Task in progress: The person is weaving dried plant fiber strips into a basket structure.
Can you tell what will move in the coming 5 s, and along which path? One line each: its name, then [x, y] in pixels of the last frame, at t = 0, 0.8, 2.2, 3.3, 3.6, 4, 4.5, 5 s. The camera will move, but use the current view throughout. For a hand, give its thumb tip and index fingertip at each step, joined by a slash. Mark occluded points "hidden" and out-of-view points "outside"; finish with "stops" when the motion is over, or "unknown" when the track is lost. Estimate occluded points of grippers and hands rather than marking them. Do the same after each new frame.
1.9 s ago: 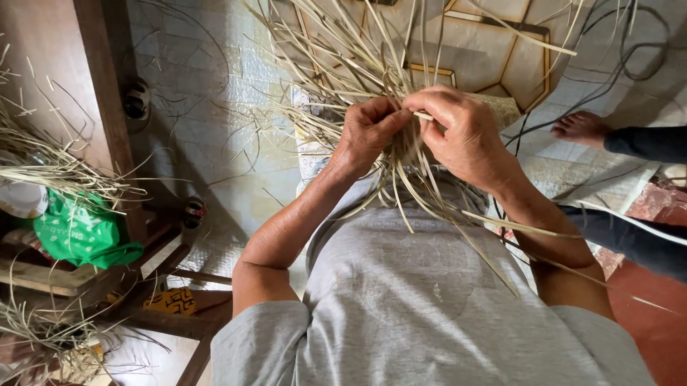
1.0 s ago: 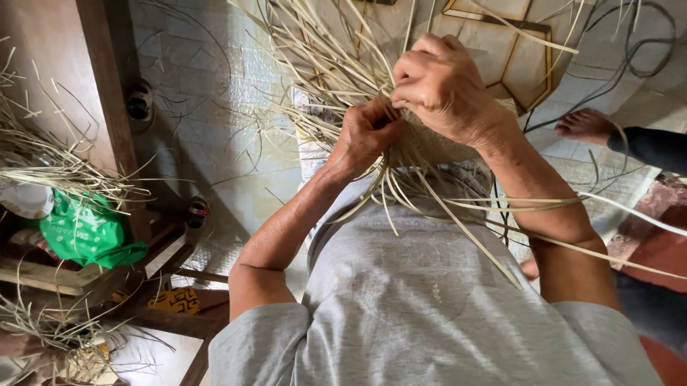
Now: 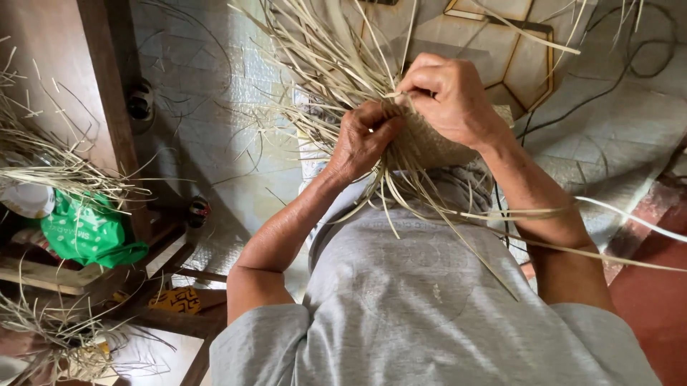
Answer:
left hand: [398, 125]/[401, 121] [416, 129]/[404, 128] [402, 119]/[385, 132] [387, 139]/[385, 139] [390, 140]/[388, 140] [389, 136]/[389, 131] stops
right hand: [406, 101]/[400, 103] outside/[502, 5] [410, 127]/[416, 123] [388, 131]/[409, 126] [402, 138]/[401, 121] [408, 143]/[387, 115] [383, 123]/[386, 118] [384, 119]/[384, 119]

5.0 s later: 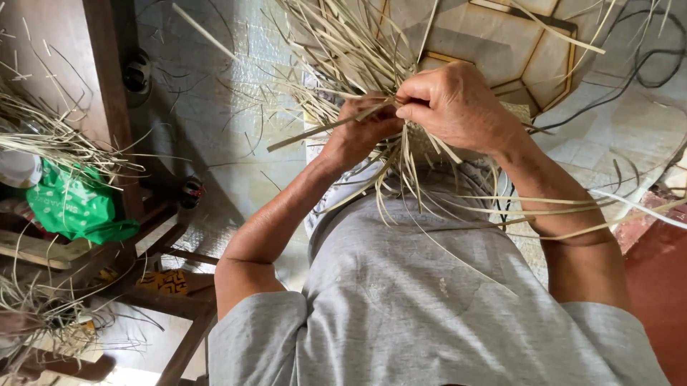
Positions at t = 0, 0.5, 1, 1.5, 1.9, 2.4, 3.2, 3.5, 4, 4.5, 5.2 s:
left hand: [403, 126]/[404, 123] [397, 114]/[401, 117] [403, 126]/[406, 116] [399, 123]/[399, 124] [402, 119]/[404, 114] [401, 110]/[402, 121] [406, 127]/[403, 133] [401, 122]/[398, 133] [401, 122]/[396, 135] [404, 123]/[407, 124] [412, 125]/[414, 127]
right hand: [403, 111]/[403, 111] [403, 127]/[400, 129] [400, 106]/[404, 107] [396, 101]/[401, 102] [405, 106]/[400, 104] [409, 132]/[412, 133] [402, 95]/[402, 98] [421, 122]/[412, 110] [419, 120]/[416, 114] [407, 120]/[412, 117] [407, 96]/[411, 98]

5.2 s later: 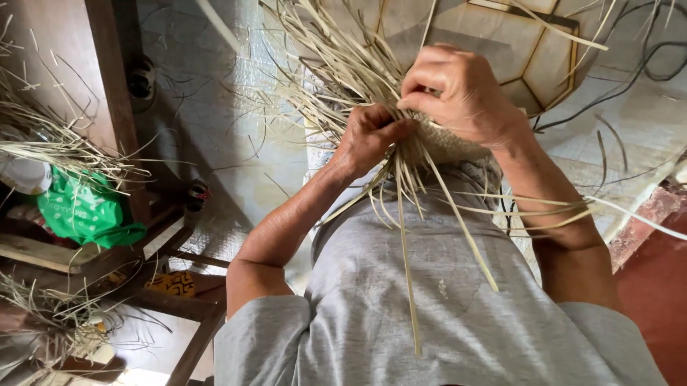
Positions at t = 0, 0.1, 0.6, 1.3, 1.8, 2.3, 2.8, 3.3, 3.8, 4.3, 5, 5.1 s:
partly woven straw basket with loose fiber strips: [432, 133] [432, 133] [431, 131] [467, 111] [477, 92] [469, 92] [464, 98] [460, 101] [459, 101] [458, 100] [452, 104] [453, 105]
left hand: [410, 128]/[412, 130] [407, 124]/[410, 127] [407, 122]/[408, 124] [455, 105]/[442, 113] [443, 91]/[419, 111] [440, 94]/[434, 94] [441, 106]/[443, 88] [440, 98]/[426, 105] [435, 95]/[423, 107] [420, 117]/[421, 109] [422, 122]/[421, 110] [424, 124]/[422, 109]
right hand: [404, 99]/[408, 101] [408, 103]/[406, 103] [409, 108]/[411, 107] [433, 139]/[463, 113] [429, 111]/[463, 117] [427, 111]/[456, 107] [455, 90]/[443, 84] [488, 141]/[484, 123] [431, 124]/[460, 107] [435, 122]/[456, 98] [444, 113]/[449, 97] [444, 121]/[448, 93]

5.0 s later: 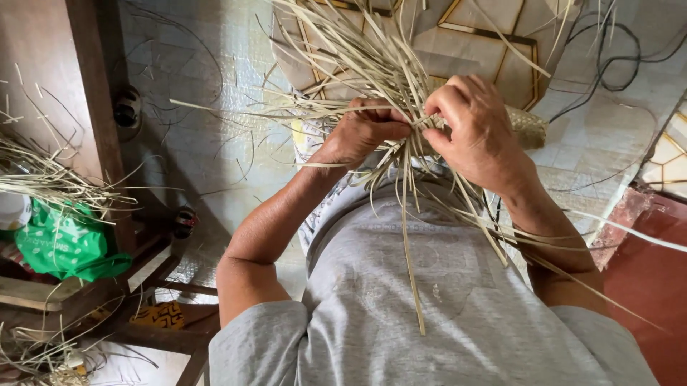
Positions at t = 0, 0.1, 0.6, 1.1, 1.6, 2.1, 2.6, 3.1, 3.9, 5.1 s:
partly woven straw basket with loose fiber strips: [436, 118] [437, 119] [434, 122] [435, 129] [434, 131] [430, 129] [430, 130] [430, 129] [431, 128] [429, 136]
right hand: [429, 128]/[433, 112] [429, 135]/[432, 109] [420, 137]/[416, 114] [408, 116]/[410, 116] [409, 111]/[413, 107] [413, 124]/[414, 125] [399, 94]/[403, 94] [403, 101]/[402, 97] [420, 128]/[409, 124] [405, 112]/[408, 108]

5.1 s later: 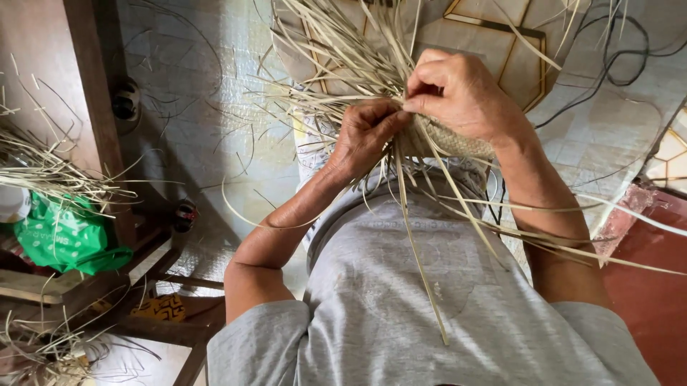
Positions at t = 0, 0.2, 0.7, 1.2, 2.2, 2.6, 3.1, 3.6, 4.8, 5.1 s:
left hand: [406, 119]/[405, 128] [408, 123]/[400, 133] [415, 121]/[408, 134] [417, 133]/[407, 139] [418, 118]/[407, 135] [418, 127]/[410, 141] [418, 121]/[413, 118] [420, 131]/[406, 136] [396, 147]/[398, 140] [402, 146]/[402, 139]
right hand: [409, 105]/[412, 101] [403, 98]/[410, 98] [422, 133]/[418, 125] [405, 106]/[414, 113] [428, 153]/[429, 149] [420, 163]/[422, 162] [425, 127]/[419, 118] [440, 118]/[438, 93] [422, 153]/[426, 136] [408, 142]/[410, 144]

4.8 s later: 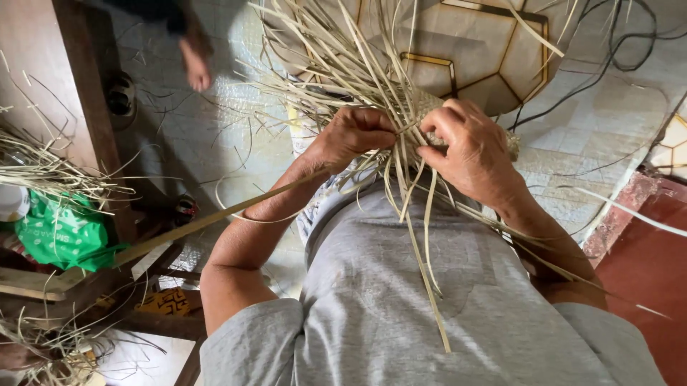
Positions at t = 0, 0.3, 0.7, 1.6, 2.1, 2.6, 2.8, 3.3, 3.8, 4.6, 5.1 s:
left hand: [396, 140]/[398, 133] [401, 139]/[402, 132] [411, 136]/[410, 130] [398, 128]/[404, 125] [408, 133]/[402, 133] [407, 128]/[403, 133] [408, 129]/[404, 130] [407, 128]/[411, 127] [412, 133]/[407, 136] [406, 124]/[403, 131] [406, 111]/[400, 128]
right hand: [423, 147]/[427, 129] [408, 135]/[411, 138] [404, 118]/[414, 115] [403, 131]/[404, 132] [392, 101]/[395, 100] [429, 140]/[419, 110] [416, 133]/[409, 108] [411, 122]/[413, 121] [401, 100]/[406, 109] [410, 113]/[411, 109] [404, 134]/[409, 134]

